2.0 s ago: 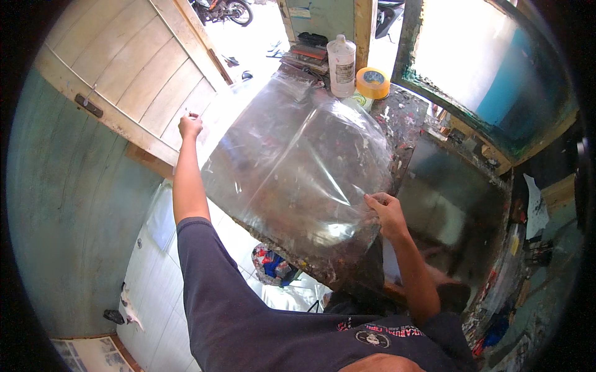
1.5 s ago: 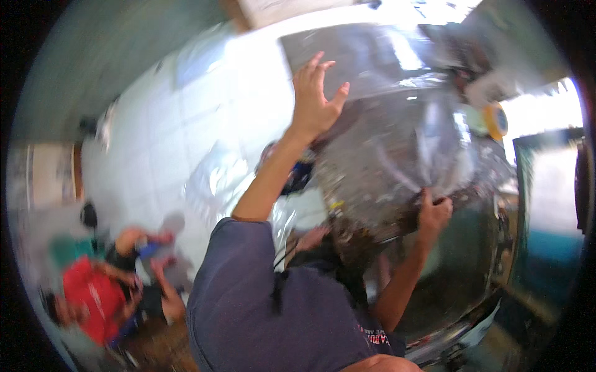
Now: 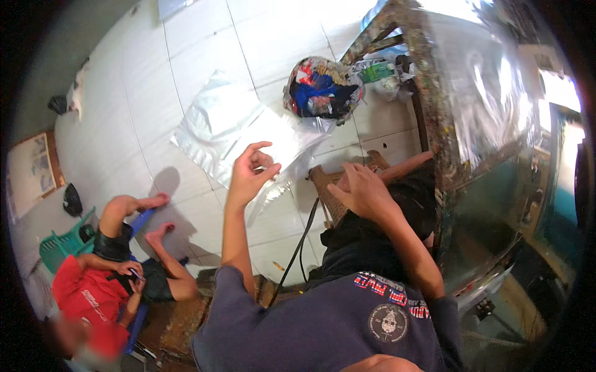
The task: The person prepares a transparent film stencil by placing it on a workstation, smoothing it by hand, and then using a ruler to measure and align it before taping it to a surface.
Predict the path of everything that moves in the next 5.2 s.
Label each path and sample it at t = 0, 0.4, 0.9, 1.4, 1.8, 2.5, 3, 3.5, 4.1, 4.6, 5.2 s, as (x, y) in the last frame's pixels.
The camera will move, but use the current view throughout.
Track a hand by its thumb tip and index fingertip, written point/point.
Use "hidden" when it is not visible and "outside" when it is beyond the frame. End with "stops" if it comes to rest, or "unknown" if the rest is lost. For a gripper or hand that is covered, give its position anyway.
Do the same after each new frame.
clear plastic sheet: (284, 158) (297, 50) (523, 205) (491, 205) (485, 207) (482, 217) (482, 222) (495, 218) (521, 83) (471, 57) (475, 60)
right hand: (332, 186)/(347, 162) (352, 110)/(341, 100) (497, 239)/(491, 226) (479, 243)/(467, 241) (471, 245)/(464, 242) (472, 255)/(467, 250) (475, 266)/(471, 261) (477, 268)/(473, 262) (523, 159)/(520, 149) (498, 133)/(489, 130) (481, 128)/(498, 119)

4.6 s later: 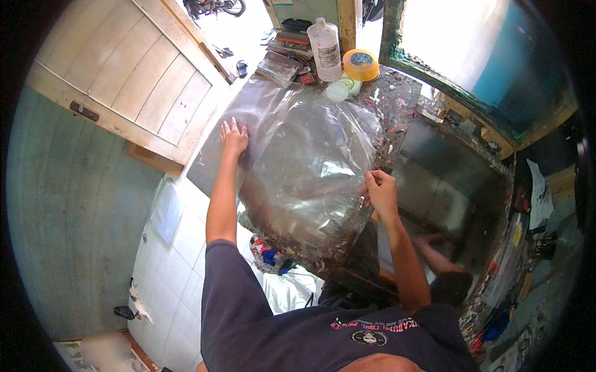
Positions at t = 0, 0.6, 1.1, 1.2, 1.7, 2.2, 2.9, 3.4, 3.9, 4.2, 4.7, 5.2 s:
clear plastic sheet: (298, 158) (294, 165) (296, 171) (294, 170) (299, 166) (292, 207) stops
stack of clear plastic sheets: (289, 288) (289, 288) (289, 288) (289, 288) (289, 288) (289, 288) (289, 288) (289, 288) (289, 288) (243, 296) (246, 291) (246, 289)
left hand: (246, 124)/(231, 118) (268, 131)/(250, 120) (277, 182)/(258, 163) (294, 209)/(277, 186) (312, 225)/(300, 200) (252, 260)/(242, 258) (331, 296)/(326, 291) (315, 297)/(311, 294) (311, 294)/(303, 296) (322, 287)/(306, 288) (325, 275)/(309, 283) (321, 276)/(311, 286)
right hand: (368, 170)/(364, 175) (348, 193)/(353, 167) (350, 195)/(358, 169) (354, 202)/(363, 176) (369, 206)/(378, 178) (343, 175)/(338, 151) (375, 137)/(372, 119) (382, 136)/(379, 118) (378, 140)/(379, 123) (381, 139)/(380, 122) (385, 141)/(379, 128) (394, 137)/(394, 121)

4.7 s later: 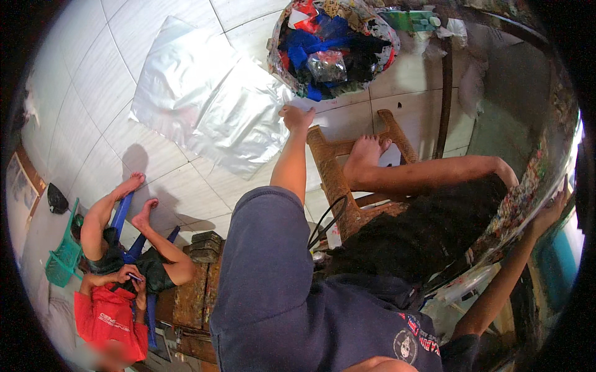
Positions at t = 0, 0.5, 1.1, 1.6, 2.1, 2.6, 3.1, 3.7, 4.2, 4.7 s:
stack of clear plastic sheets: (212, 98) (208, 95) (200, 94) (186, 107) (179, 82) (207, 75) (222, 78) (225, 77) (229, 69) (233, 69)
left hand: (314, 112)/(283, 106) (301, 106)/(280, 109) (266, 127)/(265, 126) (262, 134)/(261, 132) (290, 132)/(291, 129) (286, 136)/(288, 131) (275, 139)/(276, 135) (272, 140)/(274, 137) (292, 127)/(295, 132) (282, 131)/(286, 135)

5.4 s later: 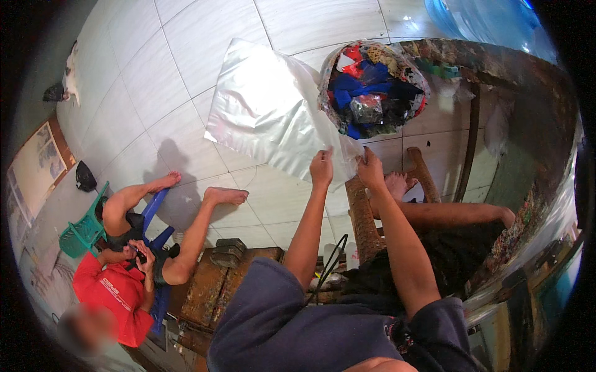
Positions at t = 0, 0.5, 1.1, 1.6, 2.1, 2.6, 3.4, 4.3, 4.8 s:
clear plastic sheet: (570, 186) (570, 186) (570, 186) (570, 186) (570, 186) (570, 186) (570, 186) hidden (556, 92)
stack of clear plastic sheets: (275, 110) (266, 115) (273, 113) (264, 125) (267, 119) (272, 134) stops
left hand: (332, 146)/(334, 154) (359, 158)/(348, 149) (329, 179)/(335, 182) (311, 184)/(311, 179) (262, 189)/(261, 207) (365, 189)/(360, 185) (369, 190)/(363, 180) outside unknown
right hand: (359, 157)/(361, 147) (352, 154)/(358, 146) (355, 150)/(361, 148) (358, 151)/(368, 150) (338, 172)/(354, 160) (405, 320)/(417, 305) (443, 286)/(470, 282) (538, 220)/(540, 222) (545, 205)/(539, 198)

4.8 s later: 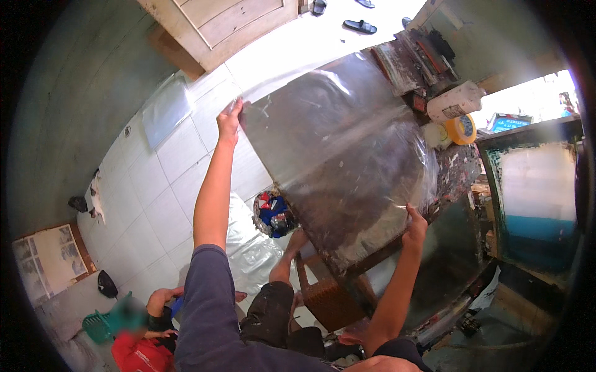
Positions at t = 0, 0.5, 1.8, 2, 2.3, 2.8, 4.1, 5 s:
clear plastic sheet: (335, 153) (240, 237) (237, 247) (240, 249) (242, 249) (238, 246) (129, 169) (132, 170)
stack of clear plastic sheets: (247, 246) (247, 246) (247, 246) (228, 227) (231, 229) (228, 229) (126, 170) (132, 170)
left hand: (239, 100)/(240, 98) (142, 211)/(141, 205) (217, 219)/(205, 205) (216, 221)/(205, 207) (211, 220)/(207, 213) (208, 224)/(209, 219) (118, 199)/(115, 198) (161, 141)/(160, 138)
right hand: (407, 204)/(407, 203) (311, 273)/(313, 265) (283, 280)/(300, 286) (277, 279)/(298, 283) (274, 275)/(292, 284) (278, 274)/(283, 275) (143, 150)/(149, 150) (169, 130)/(166, 121)

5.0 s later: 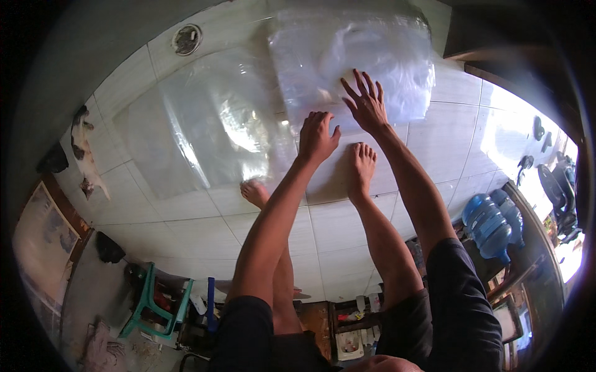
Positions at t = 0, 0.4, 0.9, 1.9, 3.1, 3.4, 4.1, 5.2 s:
clear plastic sheet: (352, 70) (364, 70) (393, 110) (389, 139) (249, 148) (242, 152) (289, 108) (378, 118)
left hand: (334, 129)/(330, 118) (280, 87)/(321, 87) (318, 143)/(317, 134) (357, 211)/(352, 209) (208, 234)/(210, 231) (225, 245)/(227, 244) (238, 144)/(206, 134) (341, 208)/(351, 197)
right hand: (344, 100)/(345, 78) (384, 134)/(381, 120) (402, 208)/(399, 194) (396, 243)/(401, 233) (211, 192)/(208, 189) (246, 147)/(237, 133) (338, 56)/(345, 43) (384, 198)/(385, 183)

